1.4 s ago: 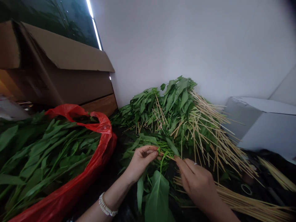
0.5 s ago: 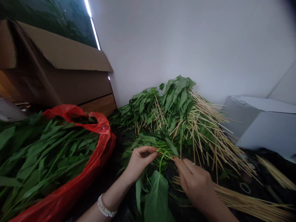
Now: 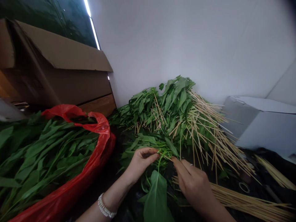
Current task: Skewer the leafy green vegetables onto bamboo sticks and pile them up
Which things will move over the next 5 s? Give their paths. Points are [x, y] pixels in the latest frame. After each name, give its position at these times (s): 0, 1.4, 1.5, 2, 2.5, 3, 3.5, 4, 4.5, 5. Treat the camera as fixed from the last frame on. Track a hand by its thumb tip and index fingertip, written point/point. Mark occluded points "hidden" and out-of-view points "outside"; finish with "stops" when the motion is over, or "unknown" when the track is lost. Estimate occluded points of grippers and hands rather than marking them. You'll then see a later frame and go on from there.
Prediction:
bamboo skewer with leafy greens: [167, 158] [220, 164] [220, 165] [210, 166] [168, 157] stops
leafy green sprig: hidden hidden hidden [154, 159] [148, 168] stops
left hand: [160, 155]/[160, 153] [163, 167]/[167, 160] [162, 169]/[166, 161] [160, 164]/[162, 164] [158, 152]/[159, 147] [158, 152]/[159, 148] [159, 153]/[159, 151] stops
right hand: [180, 169]/[172, 158] [217, 163]/[209, 160] [215, 166]/[208, 164] [210, 166]/[201, 166] [182, 168]/[173, 158] [180, 168]/[173, 158] [180, 168]/[172, 158] stops

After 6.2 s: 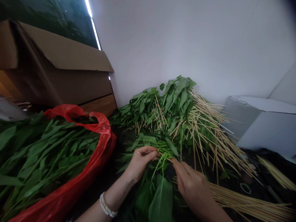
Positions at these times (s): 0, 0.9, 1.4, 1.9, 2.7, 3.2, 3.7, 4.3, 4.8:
bamboo skewer with leafy greens: [166, 158] [166, 159] [166, 160] [222, 144] [177, 159] [169, 156] [166, 158] stops
leafy green sprig: hidden hidden hidden [156, 167] [146, 157] [150, 161] [151, 166] stops
left hand: [158, 153]/[158, 150] [158, 154]/[158, 153] [160, 156]/[161, 154] [168, 172]/[166, 169] [152, 146]/[153, 142] [156, 152]/[157, 146] [157, 151]/[159, 151] [159, 155]/[160, 151] [156, 153]/[157, 150]
right hand: [180, 169]/[171, 160] [179, 170]/[171, 161] [179, 170]/[169, 161] [225, 157]/[219, 152] [188, 171]/[182, 160] [184, 171]/[174, 158] [181, 172]/[170, 160] stops

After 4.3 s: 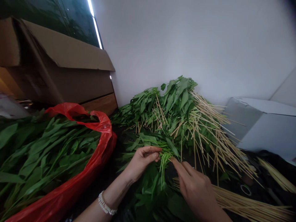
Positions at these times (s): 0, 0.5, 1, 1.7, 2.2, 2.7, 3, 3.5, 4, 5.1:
bamboo skewer with leafy greens: [167, 158] [167, 158] [167, 158] [166, 160] [166, 161] [167, 161] [166, 161] [167, 161] [176, 164] [172, 159]
left hand: [160, 155]/[161, 150] [157, 152]/[158, 150] [158, 153]/[159, 150] [162, 156]/[162, 154] [164, 160]/[163, 158] [164, 161]/[164, 153] [163, 159]/[164, 155] [161, 155]/[160, 157] [160, 152]/[166, 157] [158, 152]/[158, 148]
right hand: [182, 171]/[172, 159] [182, 171]/[172, 159] [182, 172]/[172, 160] [182, 174]/[171, 161] [179, 173]/[170, 162] [180, 173]/[170, 163] [180, 174]/[170, 164] [181, 174]/[170, 164] [184, 172]/[181, 173] [180, 169]/[174, 162]

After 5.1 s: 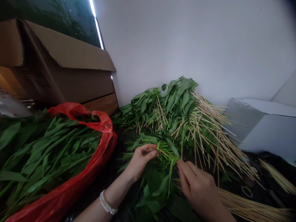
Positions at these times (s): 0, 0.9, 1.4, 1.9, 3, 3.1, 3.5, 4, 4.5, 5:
bamboo skewer with leafy greens: [173, 159] [172, 159] [171, 160] [172, 160] [158, 182] [158, 182] [166, 167] [171, 159] stops
leafy green sprig: hidden hidden hidden hidden hidden [154, 158] [146, 152] [148, 157] [150, 159] [151, 160]
left hand: [159, 152]/[158, 148] [160, 153]/[158, 149] [161, 155]/[160, 152] [158, 152]/[160, 150] [161, 161]/[167, 159] [159, 161]/[163, 162] [154, 148]/[154, 146] [153, 145]/[154, 142] [157, 150]/[158, 148] [158, 151]/[158, 149]
right hand: [181, 170]/[175, 162] [181, 169]/[175, 162] [181, 170]/[175, 164] [181, 171]/[174, 164] [169, 188]/[163, 185] [169, 187]/[164, 184] [176, 176]/[171, 173] [180, 170]/[174, 165] stops

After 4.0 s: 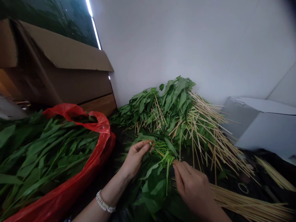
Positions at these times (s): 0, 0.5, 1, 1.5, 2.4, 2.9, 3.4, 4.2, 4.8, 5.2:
bamboo skewer with leafy greens: [169, 158] [168, 159] [168, 159] [168, 159] [166, 161] [155, 181] [147, 197] [150, 191] [169, 158] [168, 158]
leafy green sprig: [146, 157] [148, 159] [148, 160] [149, 161] [151, 165] hidden hidden hidden hidden hidden
leafy green sprig: hidden hidden hidden hidden hidden hidden hidden [155, 162] [148, 159] [148, 161]
left hand: [151, 145]/[152, 142] [155, 149]/[156, 147] [156, 151]/[156, 149] [158, 152]/[158, 151] [159, 156]/[159, 154] [149, 142]/[157, 148] [163, 168]/[168, 158] [159, 167]/[157, 163] [155, 149]/[156, 147] [157, 150]/[158, 149]
right hand: [177, 169]/[172, 164] [176, 169]/[171, 163] [177, 169]/[171, 163] [177, 170]/[171, 165] [176, 171]/[169, 166] [168, 189]/[161, 181] [163, 196]/[155, 191] [162, 197]/[156, 188] [178, 168]/[172, 163] [178, 168]/[172, 163]

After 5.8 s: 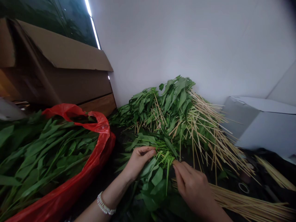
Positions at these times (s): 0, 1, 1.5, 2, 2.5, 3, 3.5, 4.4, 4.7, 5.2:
bamboo skewer with leafy greens: [168, 158] [168, 158] [167, 158] [166, 159] [160, 153] [182, 128] [162, 145] [181, 70] [181, 84] [180, 88]
left hand: [158, 152]/[158, 150] [157, 151]/[158, 150] [158, 152]/[158, 152] [159, 154]/[159, 157] [155, 151]/[157, 147] [162, 164]/[160, 149] [156, 167]/[159, 150] [153, 153]/[156, 141] [152, 150]/[156, 141] [157, 153]/[160, 151]
right hand: [178, 169]/[172, 163] [178, 169]/[171, 163] [178, 169]/[171, 165] [177, 171]/[170, 165] [176, 167]/[173, 159] [199, 152]/[195, 148] [183, 162]/[176, 158] [208, 92]/[203, 93] [208, 98]/[204, 95] [227, 98]/[220, 96]

